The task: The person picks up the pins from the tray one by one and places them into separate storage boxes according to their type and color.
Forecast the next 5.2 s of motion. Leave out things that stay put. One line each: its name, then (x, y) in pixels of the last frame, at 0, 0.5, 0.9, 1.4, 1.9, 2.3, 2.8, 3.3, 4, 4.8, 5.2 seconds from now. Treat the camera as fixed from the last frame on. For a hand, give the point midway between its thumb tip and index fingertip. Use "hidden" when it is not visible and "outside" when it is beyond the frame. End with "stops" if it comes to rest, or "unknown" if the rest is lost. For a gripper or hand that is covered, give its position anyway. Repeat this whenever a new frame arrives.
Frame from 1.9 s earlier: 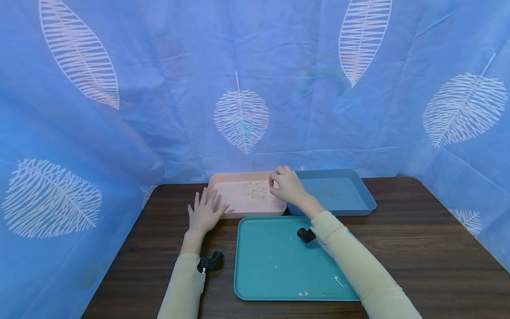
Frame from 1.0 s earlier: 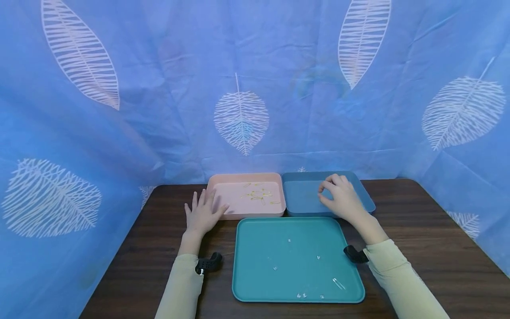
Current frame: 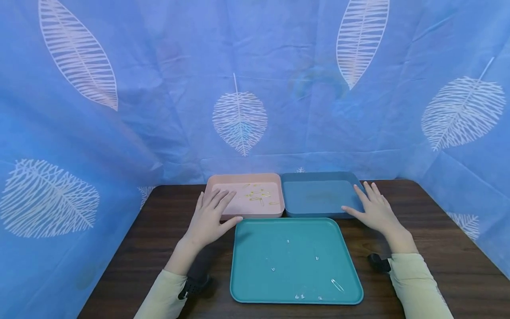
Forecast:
silver safety pin: (270, 265) (270, 265) (270, 265) (271, 265) (273, 264) (274, 264) (277, 254) (284, 239) (298, 219) (308, 194) (307, 184)
left hand: (244, 206) (266, 239) (274, 259) (275, 262) (274, 263) (272, 263) (275, 253) (281, 240) (297, 220) (310, 194) (308, 186)

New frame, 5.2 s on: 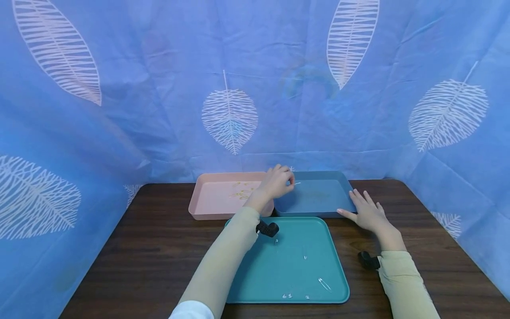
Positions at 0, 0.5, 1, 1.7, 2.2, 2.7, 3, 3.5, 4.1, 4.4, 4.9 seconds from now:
left hand: (298, 185) (300, 176) (298, 177) (297, 179) (298, 180) (291, 192) (287, 204) (286, 220) (285, 231) (284, 240) (282, 243)

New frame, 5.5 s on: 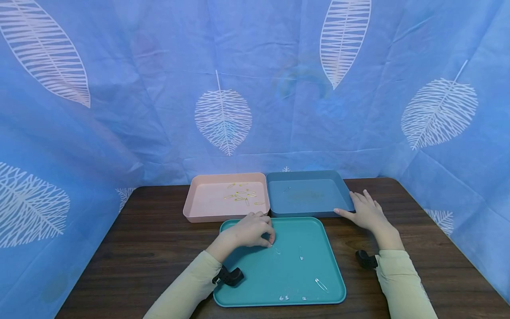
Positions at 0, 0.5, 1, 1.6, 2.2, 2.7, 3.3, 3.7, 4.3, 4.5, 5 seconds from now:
silver safety pin: (275, 250) (276, 249) (280, 247) (285, 233) (292, 211) (298, 198) (298, 187) (301, 181) (302, 178) (303, 179) (302, 182)
left hand: (276, 247) (275, 247) (277, 245) (284, 230) (292, 210) (299, 199) (299, 187) (301, 183) (302, 180) stops

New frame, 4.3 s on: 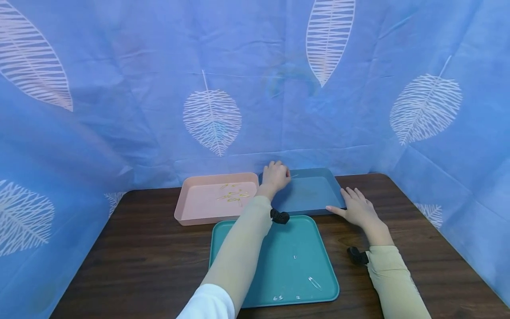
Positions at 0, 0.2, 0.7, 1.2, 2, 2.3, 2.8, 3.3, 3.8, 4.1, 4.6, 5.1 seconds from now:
left hand: (294, 178) (295, 178) (296, 178) (295, 177) (296, 192) (297, 201) (301, 221) (302, 242) (301, 250) (299, 250) (295, 250) (295, 246)

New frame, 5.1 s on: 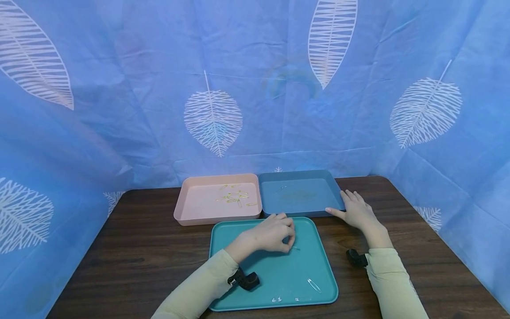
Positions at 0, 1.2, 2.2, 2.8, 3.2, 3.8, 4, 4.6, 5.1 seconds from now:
silver safety pin: (295, 247) (302, 212) (289, 188) (280, 182) (277, 182) (275, 185) stops
left hand: (294, 248) (303, 211) (291, 189) (282, 183) (278, 183) (277, 183) (277, 183) (278, 185) (279, 194)

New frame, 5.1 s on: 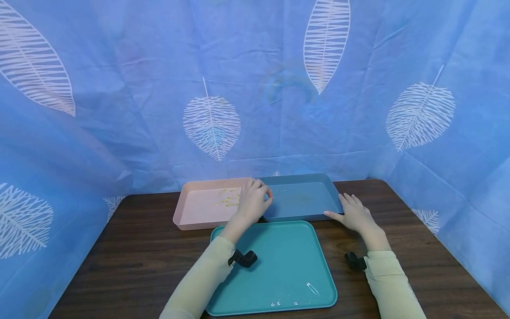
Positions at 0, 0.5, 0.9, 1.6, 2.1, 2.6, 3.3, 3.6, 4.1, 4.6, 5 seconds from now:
silver safety pin: (273, 302) (273, 302) (273, 302) (273, 302) (273, 302) (273, 302) (280, 296) (281, 296) (279, 288) (279, 272) (281, 259)
left hand: (278, 198) (281, 214) (285, 228) (287, 272) (285, 293) (282, 296) (280, 293) (278, 292) (275, 287) (275, 271) (277, 256)

